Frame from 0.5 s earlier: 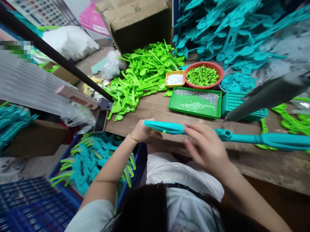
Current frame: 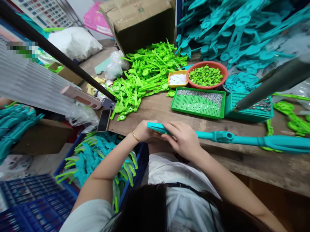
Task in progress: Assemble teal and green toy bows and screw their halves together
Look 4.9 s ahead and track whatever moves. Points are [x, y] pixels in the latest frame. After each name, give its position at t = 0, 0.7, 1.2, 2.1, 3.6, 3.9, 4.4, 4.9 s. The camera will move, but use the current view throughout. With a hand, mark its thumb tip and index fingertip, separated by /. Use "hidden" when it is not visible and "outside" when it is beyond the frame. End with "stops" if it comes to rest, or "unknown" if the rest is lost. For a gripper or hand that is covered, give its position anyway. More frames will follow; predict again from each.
teal and green toy bow: [224, 137] [184, 125] [173, 129] [166, 139] [185, 136] [191, 133] [193, 129] [208, 133]
left hand: [163, 136]/[159, 129] [132, 121]/[133, 118] [172, 130]/[169, 118] [214, 137]/[209, 127] [197, 145]/[196, 133] [189, 138]/[189, 127] [177, 126]/[176, 117] [148, 120]/[146, 117]
right hand: [165, 135]/[162, 124] [273, 149]/outside [256, 150]/[259, 147] [241, 162]/[233, 146] [271, 164]/[276, 163] [294, 160]/[302, 154] [217, 142]/[220, 128] [223, 140]/[222, 125]

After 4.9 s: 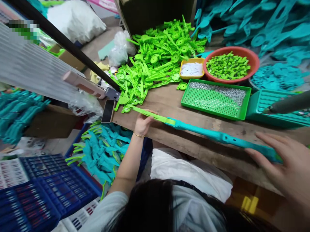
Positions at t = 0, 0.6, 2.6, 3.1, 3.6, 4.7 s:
teal and green toy bow: [227, 139] [250, 152] [119, 120] [126, 119] hidden [171, 125]
left hand: [155, 116]/[152, 113] [177, 138]/[175, 132] [124, 132]/[111, 127] [127, 128]/[119, 123] unknown
right hand: [243, 148]/[246, 131] [179, 135]/[181, 132] [194, 66]/[193, 65] unknown

